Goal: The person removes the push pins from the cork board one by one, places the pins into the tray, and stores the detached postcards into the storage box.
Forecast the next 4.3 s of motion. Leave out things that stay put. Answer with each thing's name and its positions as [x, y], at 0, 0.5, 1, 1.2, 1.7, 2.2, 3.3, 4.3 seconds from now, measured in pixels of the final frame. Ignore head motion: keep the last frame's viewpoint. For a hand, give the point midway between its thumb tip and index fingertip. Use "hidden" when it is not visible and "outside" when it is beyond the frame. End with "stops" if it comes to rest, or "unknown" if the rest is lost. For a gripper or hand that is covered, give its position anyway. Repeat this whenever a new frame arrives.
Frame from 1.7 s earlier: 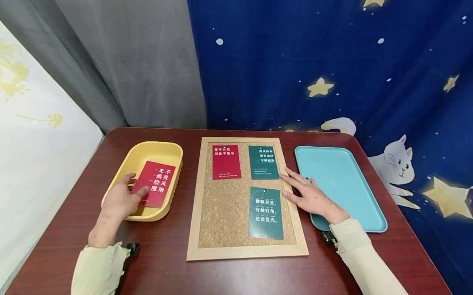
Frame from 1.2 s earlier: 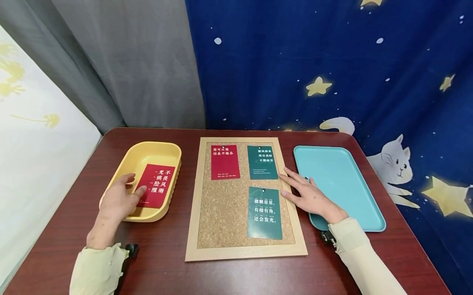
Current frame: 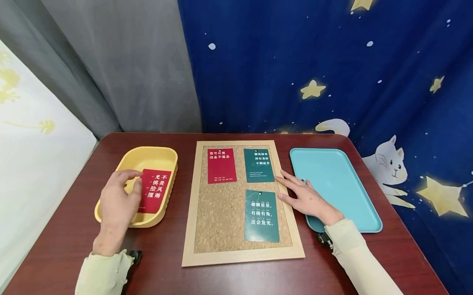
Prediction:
left hand: [135, 177] [156, 178] [179, 183] [189, 187] [210, 192] [221, 198] [237, 197] [247, 209]
right hand: [273, 186] [273, 187] [276, 186] [277, 186] [275, 188] [269, 193] [263, 194] [259, 196]

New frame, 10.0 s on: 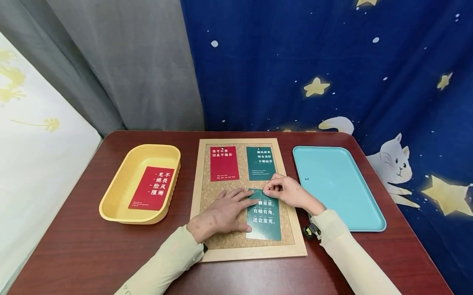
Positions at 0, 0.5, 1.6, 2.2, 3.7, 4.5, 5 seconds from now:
small metal push pin: [264, 191] [264, 191] [268, 189] [274, 185] [292, 179] [299, 181] [303, 184]
right hand: [261, 193] [261, 193] [264, 190] [271, 186] [290, 179] [297, 180] [301, 183]

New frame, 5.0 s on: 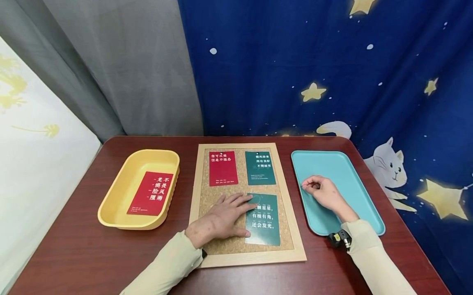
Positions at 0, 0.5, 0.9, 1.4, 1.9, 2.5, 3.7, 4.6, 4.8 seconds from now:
right hand: [299, 187] [301, 188] [301, 189] [303, 189] [303, 187] [299, 188] [282, 191] [276, 196] [276, 196]

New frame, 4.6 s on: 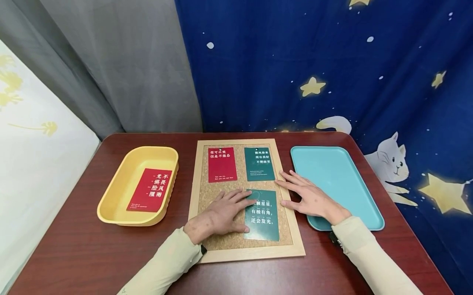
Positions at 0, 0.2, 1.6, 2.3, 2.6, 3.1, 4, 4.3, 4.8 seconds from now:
green postcard with white text: [262, 215] [262, 215] [262, 215] [262, 215] [262, 214] [261, 215] [261, 213] [261, 211] [261, 201]

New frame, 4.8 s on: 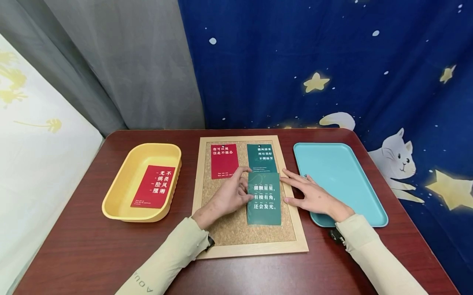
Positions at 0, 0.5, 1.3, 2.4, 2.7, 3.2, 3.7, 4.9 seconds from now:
green postcard with white text: [264, 198] [262, 195] [255, 190] [243, 185] [238, 184] [234, 184] [229, 182] [210, 175]
left hand: [249, 185] [248, 179] [242, 172] [228, 167] [223, 166] [217, 166] [212, 163] [191, 157]

